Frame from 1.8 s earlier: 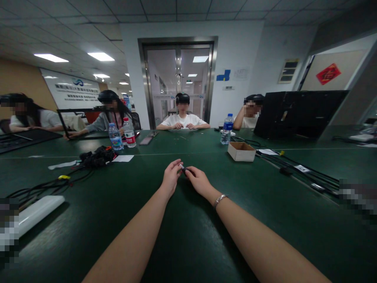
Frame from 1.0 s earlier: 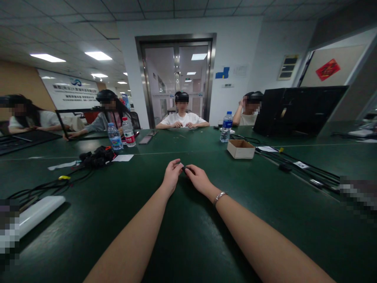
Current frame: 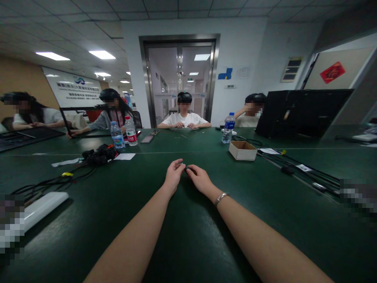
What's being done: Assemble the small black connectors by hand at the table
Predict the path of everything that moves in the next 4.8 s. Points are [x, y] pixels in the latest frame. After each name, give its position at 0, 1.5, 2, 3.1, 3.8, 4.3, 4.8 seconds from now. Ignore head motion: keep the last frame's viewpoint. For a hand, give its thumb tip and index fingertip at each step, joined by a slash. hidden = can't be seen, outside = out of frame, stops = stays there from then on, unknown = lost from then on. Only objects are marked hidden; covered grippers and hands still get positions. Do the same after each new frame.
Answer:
left hand: [185, 165]/[182, 160] [186, 164]/[185, 158] [187, 162]/[188, 161] [187, 169]/[186, 165] [184, 166]/[185, 173] [184, 166]/[184, 172] [186, 167]/[186, 165]

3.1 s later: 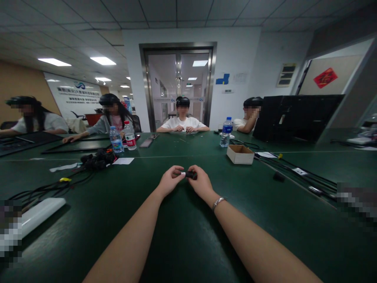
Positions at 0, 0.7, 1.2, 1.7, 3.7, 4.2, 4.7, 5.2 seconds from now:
black connector with silver collar: [188, 175] [188, 174] [188, 174] [188, 174] hidden hidden hidden [62, 212]
black connector housing: [279, 177] [279, 177] [279, 177] [279, 177] [279, 177] [279, 177] [236, 171] [187, 176]
left hand: [185, 174]/[184, 170] [182, 170]/[183, 177] [182, 170]/[182, 176] [184, 171]/[184, 170] unknown

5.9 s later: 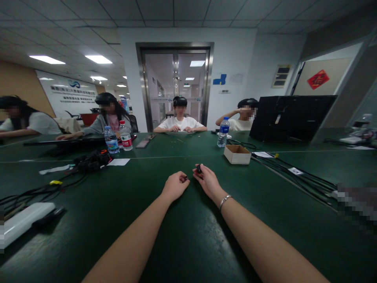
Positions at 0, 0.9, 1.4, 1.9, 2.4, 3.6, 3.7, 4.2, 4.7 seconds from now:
black connector housing: [199, 169] [190, 173] stops
left hand: [190, 180]/[188, 178] [186, 173]/[184, 173] [185, 173]/[184, 172] [183, 171]/[183, 174] [183, 171]/[182, 174] [181, 169]/[181, 176] [182, 170]/[181, 175] [181, 168]/[180, 177] [180, 167]/[181, 174]
right hand: [200, 163]/[197, 166] [188, 175]/[190, 170] [187, 175]/[188, 170] stops

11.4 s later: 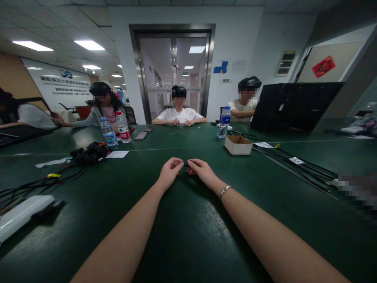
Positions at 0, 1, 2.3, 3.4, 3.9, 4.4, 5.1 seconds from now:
right hand: [187, 162]/[185, 162] [187, 162]/[186, 163] [187, 168]/[188, 162] stops

